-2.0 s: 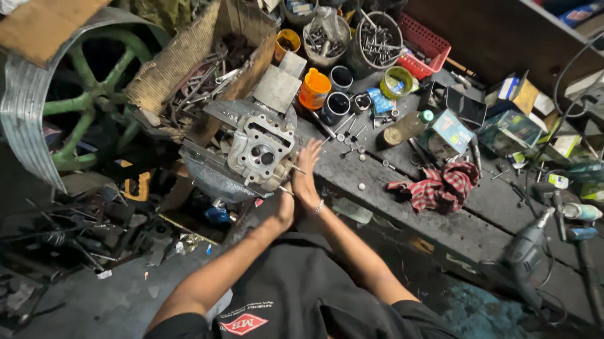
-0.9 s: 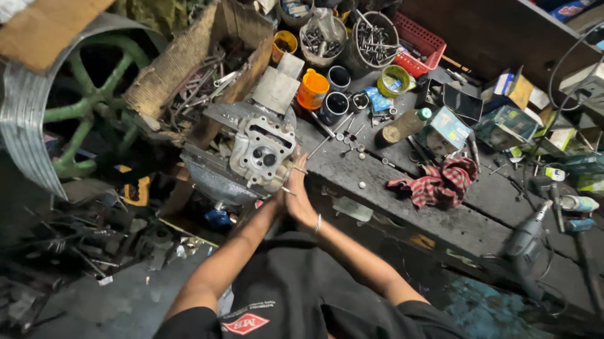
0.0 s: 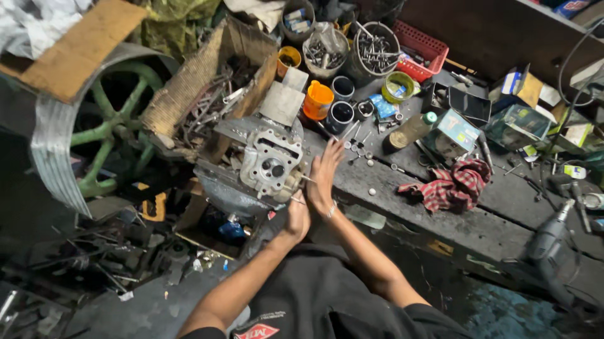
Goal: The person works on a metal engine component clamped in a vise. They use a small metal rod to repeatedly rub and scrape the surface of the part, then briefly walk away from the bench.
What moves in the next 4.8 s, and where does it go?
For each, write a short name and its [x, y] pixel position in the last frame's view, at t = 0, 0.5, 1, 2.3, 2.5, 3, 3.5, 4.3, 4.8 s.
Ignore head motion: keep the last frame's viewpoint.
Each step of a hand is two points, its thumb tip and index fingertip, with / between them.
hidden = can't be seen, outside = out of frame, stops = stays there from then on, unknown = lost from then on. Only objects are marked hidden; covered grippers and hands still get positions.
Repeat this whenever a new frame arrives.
left hand: [298, 186]/[307, 172] [299, 189]/[310, 179] [297, 187]/[307, 174] [298, 179]/[308, 164] [296, 165]/[310, 150] [294, 168]/[305, 151] [296, 177]/[308, 163] [295, 167]/[308, 154] [296, 170]/[307, 156]
right hand: [312, 156]/[329, 137] [314, 149]/[331, 130] [310, 151]/[327, 134] [312, 159]/[325, 138] [301, 183]/[311, 161] [304, 177]/[314, 155] [312, 160]/[324, 140] [301, 175]/[311, 151] [299, 170]/[309, 149]

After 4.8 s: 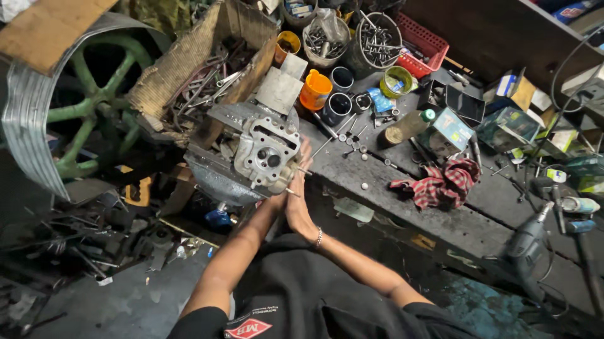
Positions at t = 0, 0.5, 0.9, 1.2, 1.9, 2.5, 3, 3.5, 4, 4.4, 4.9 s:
left hand: [290, 162]/[301, 148] [286, 167]/[297, 155] [294, 183]/[302, 174] [290, 161]/[302, 152] [291, 158]/[299, 149] [287, 156]/[297, 147] [292, 170]/[301, 158] [293, 185]/[306, 175] [291, 181]/[302, 171] [284, 159]/[299, 151] [290, 176]/[304, 167]
right hand: [295, 162]/[305, 141] [299, 160]/[310, 139] [310, 144]/[320, 126] [292, 178]/[300, 157] [291, 178]/[299, 158] [289, 179]/[298, 159] [303, 164]/[318, 145] [307, 141]/[323, 124] [299, 156]/[314, 139] [288, 180]/[296, 160] [303, 152]/[317, 134]

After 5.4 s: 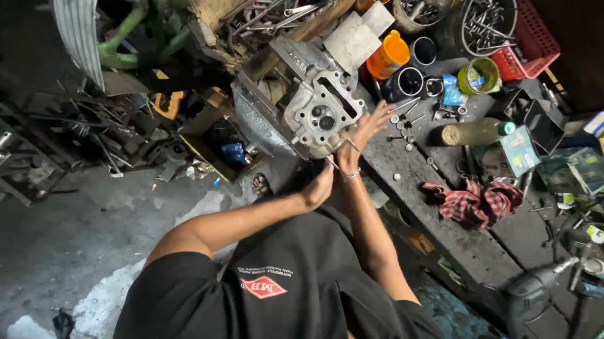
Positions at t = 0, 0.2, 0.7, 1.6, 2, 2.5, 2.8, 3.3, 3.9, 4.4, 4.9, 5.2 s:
left hand: [326, 153]/[341, 147] [328, 131]/[345, 128] [325, 150]/[343, 147] [327, 124]/[338, 117] [327, 149]/[339, 143] [327, 155]/[339, 148] [327, 129]/[341, 124] [325, 148]/[340, 147] [325, 153]/[338, 146] [326, 149]/[334, 142] [327, 128]/[339, 122] [331, 138]/[344, 129]
right hand: [360, 113]/[385, 99] [336, 140]/[355, 121] [351, 114]/[384, 100] [333, 143]/[347, 124] [356, 117]/[382, 102] [353, 119]/[376, 102] [333, 145]/[337, 126] [358, 121]/[380, 102] [361, 122]/[387, 109] [355, 122]/[377, 107] [333, 137]/[355, 122] [363, 118]/[385, 104]

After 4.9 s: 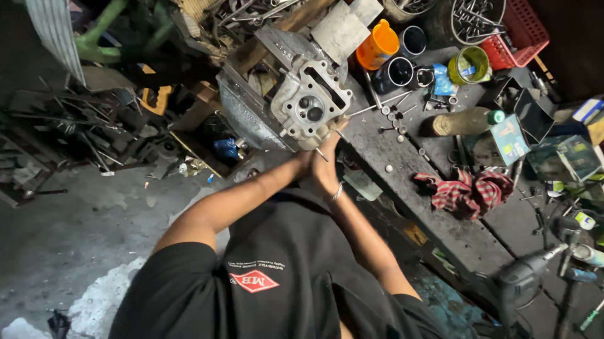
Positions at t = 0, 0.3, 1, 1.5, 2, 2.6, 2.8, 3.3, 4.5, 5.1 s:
left hand: [317, 121]/[329, 114] [321, 131]/[334, 121] [326, 137]/[342, 126] [322, 147]/[339, 144] [327, 124]/[344, 112] [326, 120]/[344, 108] [316, 145]/[335, 141] [335, 137]/[353, 127] [334, 122]/[357, 114] [334, 118]/[362, 118]
right hand: [323, 129]/[345, 114] [352, 109]/[374, 95] [341, 123]/[364, 105] [348, 112]/[374, 96] [326, 135]/[350, 117] [321, 136]/[340, 116] [357, 112]/[378, 99] [334, 135]/[358, 121] [321, 154]/[345, 138] [312, 156]/[339, 135]

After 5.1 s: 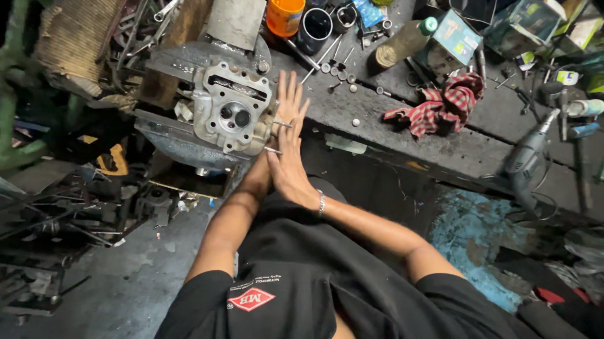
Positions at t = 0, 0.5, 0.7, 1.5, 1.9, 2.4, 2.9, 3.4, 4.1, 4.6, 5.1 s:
left hand: [274, 98]/[302, 84] [280, 115]/[302, 101] [282, 108]/[295, 87] [280, 129]/[292, 108] [276, 112]/[294, 92] [275, 116]/[298, 111] [283, 131]/[303, 120] [274, 116]/[287, 97] [272, 128]/[286, 112] [266, 102]/[285, 82] [267, 95]/[290, 78]
right hand: [271, 145]/[286, 113] [282, 113]/[300, 84] [276, 131]/[296, 105] [286, 102]/[305, 79] [274, 133]/[296, 102] [285, 95]/[303, 67] [290, 86]/[311, 61] [278, 114]/[297, 89] [282, 99]/[302, 76] [272, 131]/[289, 103] [278, 129]/[296, 98]

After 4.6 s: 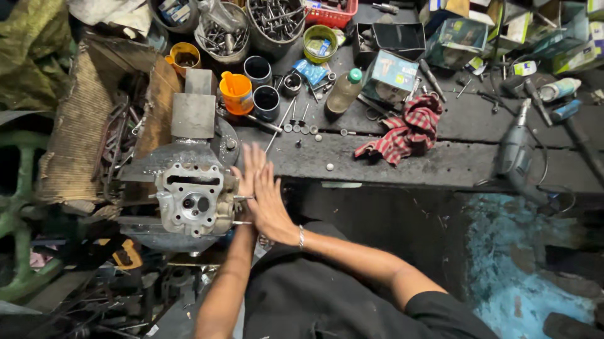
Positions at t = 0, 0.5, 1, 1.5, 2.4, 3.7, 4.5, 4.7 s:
thin metal rod: [242, 200] [246, 199] [251, 202] [251, 203] [250, 205] [257, 196] [250, 200] [250, 196]
left hand: [238, 174]/[253, 151] [236, 169]/[255, 147] [260, 211]/[276, 198] [249, 206]/[259, 200] [245, 221]/[243, 208] [258, 201]/[276, 188] [240, 169]/[257, 148] [248, 185]/[262, 166]
right hand: [248, 199]/[258, 169] [250, 197]/[260, 166] [253, 163]/[257, 140] [307, 250]/[277, 192] [276, 256]/[248, 238] [256, 156]/[270, 128] [249, 202]/[256, 170] [251, 177]/[262, 148]

